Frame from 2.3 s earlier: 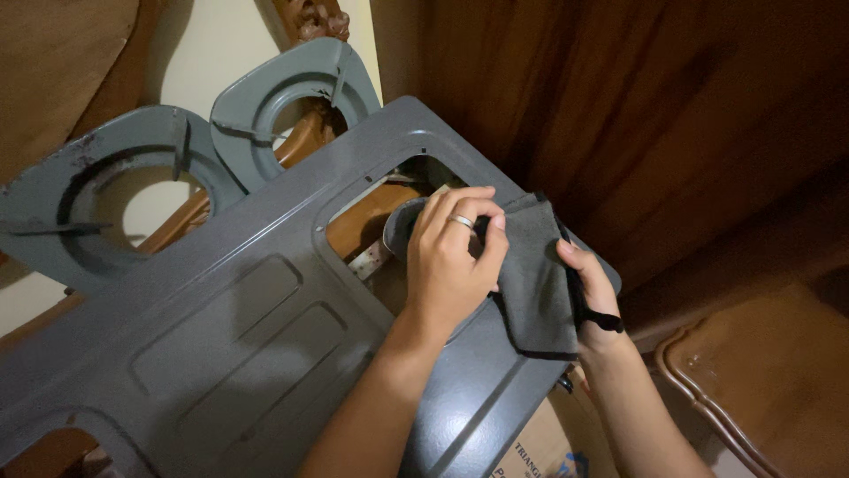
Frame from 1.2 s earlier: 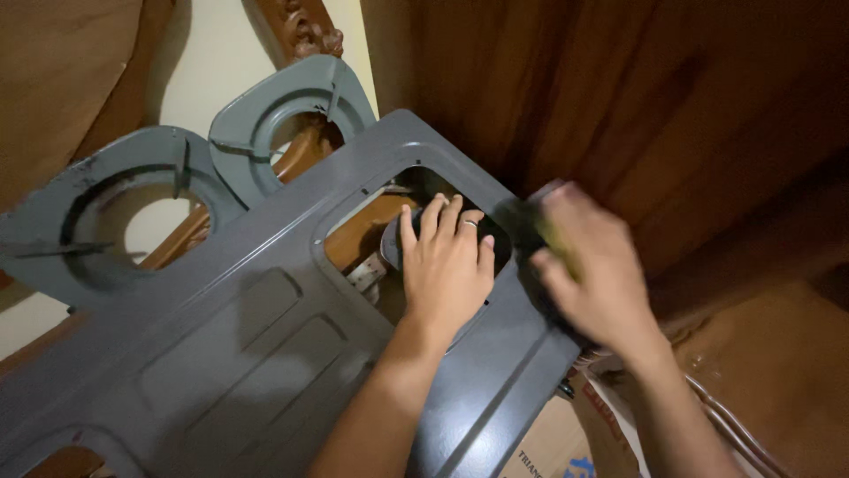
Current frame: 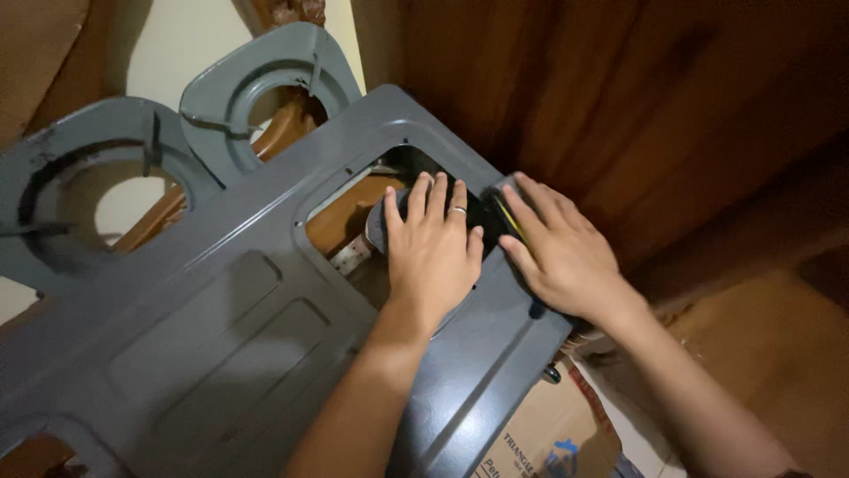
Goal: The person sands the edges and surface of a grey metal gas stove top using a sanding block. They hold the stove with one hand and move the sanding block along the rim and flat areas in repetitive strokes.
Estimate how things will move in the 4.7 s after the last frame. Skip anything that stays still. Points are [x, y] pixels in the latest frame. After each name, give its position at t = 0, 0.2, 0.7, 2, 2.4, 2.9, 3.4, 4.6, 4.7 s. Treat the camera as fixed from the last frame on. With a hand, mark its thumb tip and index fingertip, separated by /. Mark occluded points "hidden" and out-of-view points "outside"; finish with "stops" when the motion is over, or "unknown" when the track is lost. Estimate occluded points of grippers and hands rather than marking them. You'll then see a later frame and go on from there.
folded grey and yellow cloth pad: [520, 228] [504, 219] [524, 231] [497, 219] [476, 200] [464, 187] [458, 184] [441, 161] [433, 155]
left hand: [477, 228]/[457, 183] [475, 229]/[457, 184] [477, 229]/[457, 181] [457, 219]/[432, 181] [454, 219]/[430, 181] [451, 218]/[429, 180] [450, 218]/[427, 180] [436, 205]/[393, 173] [435, 204]/[391, 172]
right hand: [503, 241]/[508, 185] [493, 225]/[499, 172] [517, 243]/[518, 192] [492, 226]/[490, 175] [471, 211]/[466, 156] [460, 199]/[455, 147] [453, 198]/[448, 145] [437, 180]/[428, 125] [432, 174]/[423, 121]

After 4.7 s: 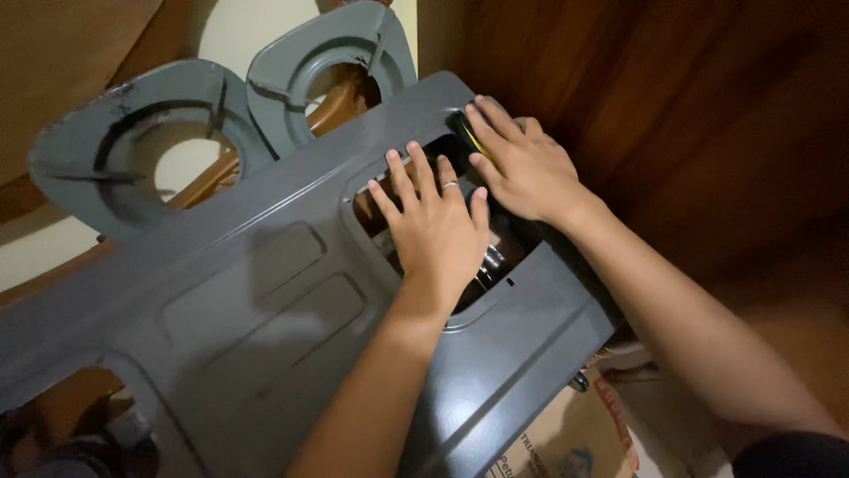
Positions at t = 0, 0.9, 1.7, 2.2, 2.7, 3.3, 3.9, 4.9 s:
folded grey and yellow cloth pad: [480, 145] [524, 195] [551, 213] [565, 237] [581, 242] [582, 267] [606, 246] [586, 225]
left hand: [478, 192]/[438, 157] [505, 207]/[482, 164] [498, 212]/[482, 170] [498, 213]/[482, 170] [499, 215]/[484, 171] [499, 215]/[484, 171] [501, 214]/[485, 172] [504, 209]/[489, 168]
right hand: [477, 163]/[474, 110] [518, 206]/[518, 155] [545, 226]/[548, 173] [553, 255]/[554, 200] [570, 259]/[573, 203] [573, 284]/[575, 230] [602, 247]/[613, 205] [582, 212]/[599, 213]

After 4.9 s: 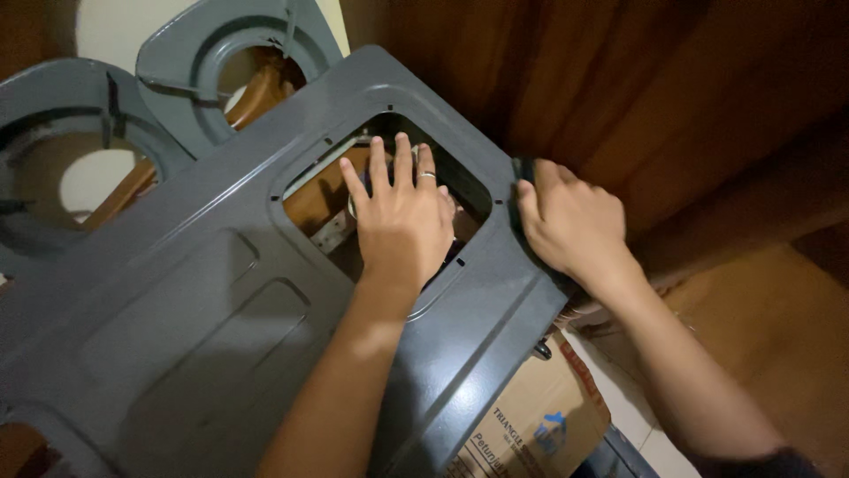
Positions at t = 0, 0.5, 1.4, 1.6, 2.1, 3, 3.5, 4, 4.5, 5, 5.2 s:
folded grey and yellow cloth pad: [528, 197] [524, 194] [414, 90] [414, 93] [513, 190] [505, 174] [475, 145] [499, 232] [522, 236] [512, 257] [512, 262]
left hand: [440, 189]/[420, 147] [438, 192]/[416, 150] [437, 194]/[414, 150] [437, 192]/[415, 148] [438, 200]/[412, 154] [433, 197]/[412, 150] [431, 197]/[412, 152] [435, 196]/[415, 149] [493, 225]/[473, 177] [454, 226]/[474, 185] [453, 233]/[480, 196]
right hand: [522, 183]/[541, 182] [520, 184]/[537, 177] [408, 78]/[429, 82] [407, 81]/[425, 80] [508, 188]/[523, 173] [483, 186]/[501, 143] [453, 152]/[468, 113] [495, 246]/[487, 197] [548, 191]/[522, 182] [525, 279]/[519, 237] [504, 305]/[512, 248]

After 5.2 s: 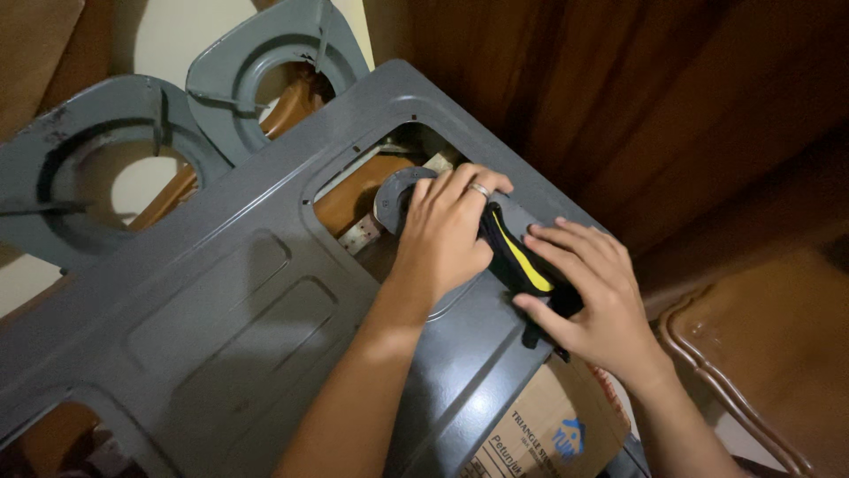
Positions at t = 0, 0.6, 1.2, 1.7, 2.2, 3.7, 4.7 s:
folded grey and yellow cloth pad: [533, 255] [561, 251] [574, 261] [551, 281] [459, 399] [422, 428] [426, 420]
left hand: [475, 227]/[502, 191] [524, 274]/[535, 221] [552, 289]/[546, 248] [530, 321]/[516, 283] [465, 456]/[450, 423] outside/[411, 458] [448, 471]/[424, 467]
right hand: [525, 297]/[533, 241] [619, 270]/[599, 247] [575, 286]/[591, 259] [571, 318]/[582, 292] [509, 418]/[484, 406] [463, 426]/[449, 414] [463, 448]/[458, 428]

